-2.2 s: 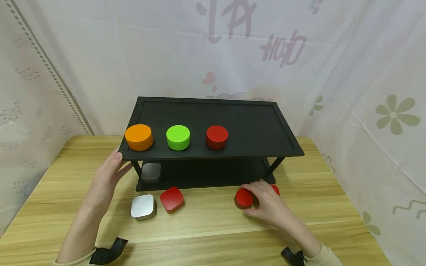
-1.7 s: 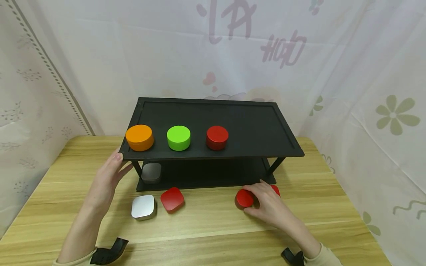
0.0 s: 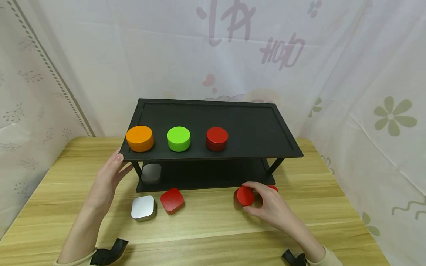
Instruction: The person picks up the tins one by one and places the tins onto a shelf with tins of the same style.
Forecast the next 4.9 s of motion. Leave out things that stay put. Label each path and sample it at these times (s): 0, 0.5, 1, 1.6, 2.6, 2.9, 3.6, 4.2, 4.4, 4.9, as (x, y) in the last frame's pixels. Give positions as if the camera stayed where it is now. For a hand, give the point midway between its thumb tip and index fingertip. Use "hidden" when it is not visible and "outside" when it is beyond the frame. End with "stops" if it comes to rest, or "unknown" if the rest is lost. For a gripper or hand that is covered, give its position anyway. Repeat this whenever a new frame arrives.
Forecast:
round red tin: (244, 197) (244, 193) (246, 190) (252, 184) (262, 169) (263, 162) (263, 148) (259, 141) (258, 141) (255, 139)
right hand: (239, 198) (239, 195) (241, 192) (247, 186) (256, 170) (258, 162) (257, 148) (253, 141) (252, 139) (250, 137)

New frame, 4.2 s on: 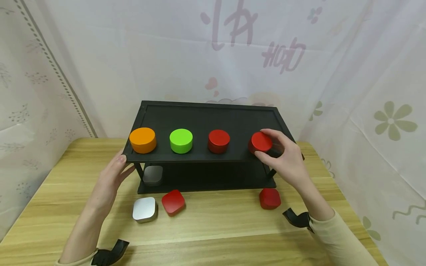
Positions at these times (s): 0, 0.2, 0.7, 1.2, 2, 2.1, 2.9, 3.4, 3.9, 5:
right hand: (254, 143) (253, 142) (251, 139) (250, 139) (252, 140) (253, 140) (257, 148) (258, 157) (257, 165) (234, 180)

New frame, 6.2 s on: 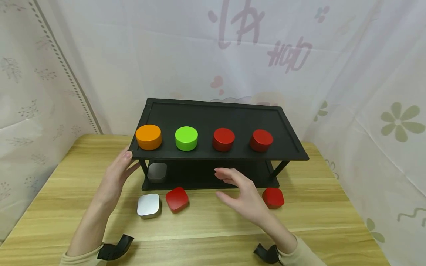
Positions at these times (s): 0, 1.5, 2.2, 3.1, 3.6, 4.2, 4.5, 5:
square red tin: (177, 199) (177, 199) (177, 199) (177, 198) (177, 198) (178, 194) (180, 191) (182, 185)
right hand: (209, 184) (176, 194) (171, 198) (170, 200) (171, 200) (171, 196) (173, 193) (177, 186)

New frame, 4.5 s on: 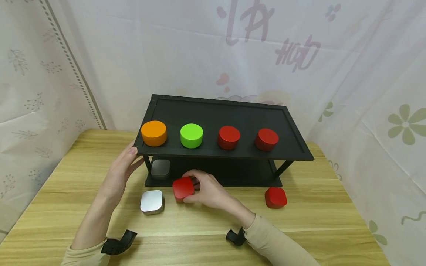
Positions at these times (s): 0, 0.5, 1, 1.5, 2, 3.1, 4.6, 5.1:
square red tin: (183, 188) (186, 183) (188, 178) (190, 173) (190, 171) stops
right hand: (177, 190) (180, 184) (182, 178) (184, 173) (184, 171) (184, 168) (187, 169) (189, 170)

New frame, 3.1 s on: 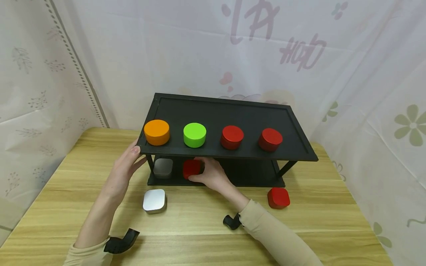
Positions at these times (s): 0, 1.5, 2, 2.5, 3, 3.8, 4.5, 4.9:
right hand: (186, 168) (189, 168) (192, 169) (190, 170) (183, 177) (164, 189) (155, 194) (153, 196)

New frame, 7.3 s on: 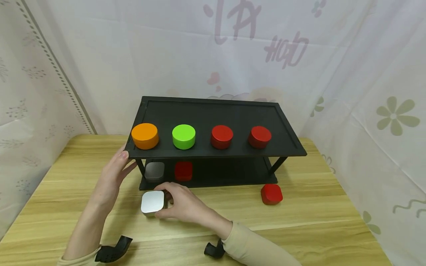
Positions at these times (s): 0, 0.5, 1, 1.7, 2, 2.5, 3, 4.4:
square silver tin: (153, 202) (163, 198) (177, 192) (196, 182) (205, 178) (215, 174) (217, 171) (215, 169)
right hand: (148, 204) (158, 201) (172, 195) (192, 184) (201, 180) (210, 174) (213, 171) (211, 169)

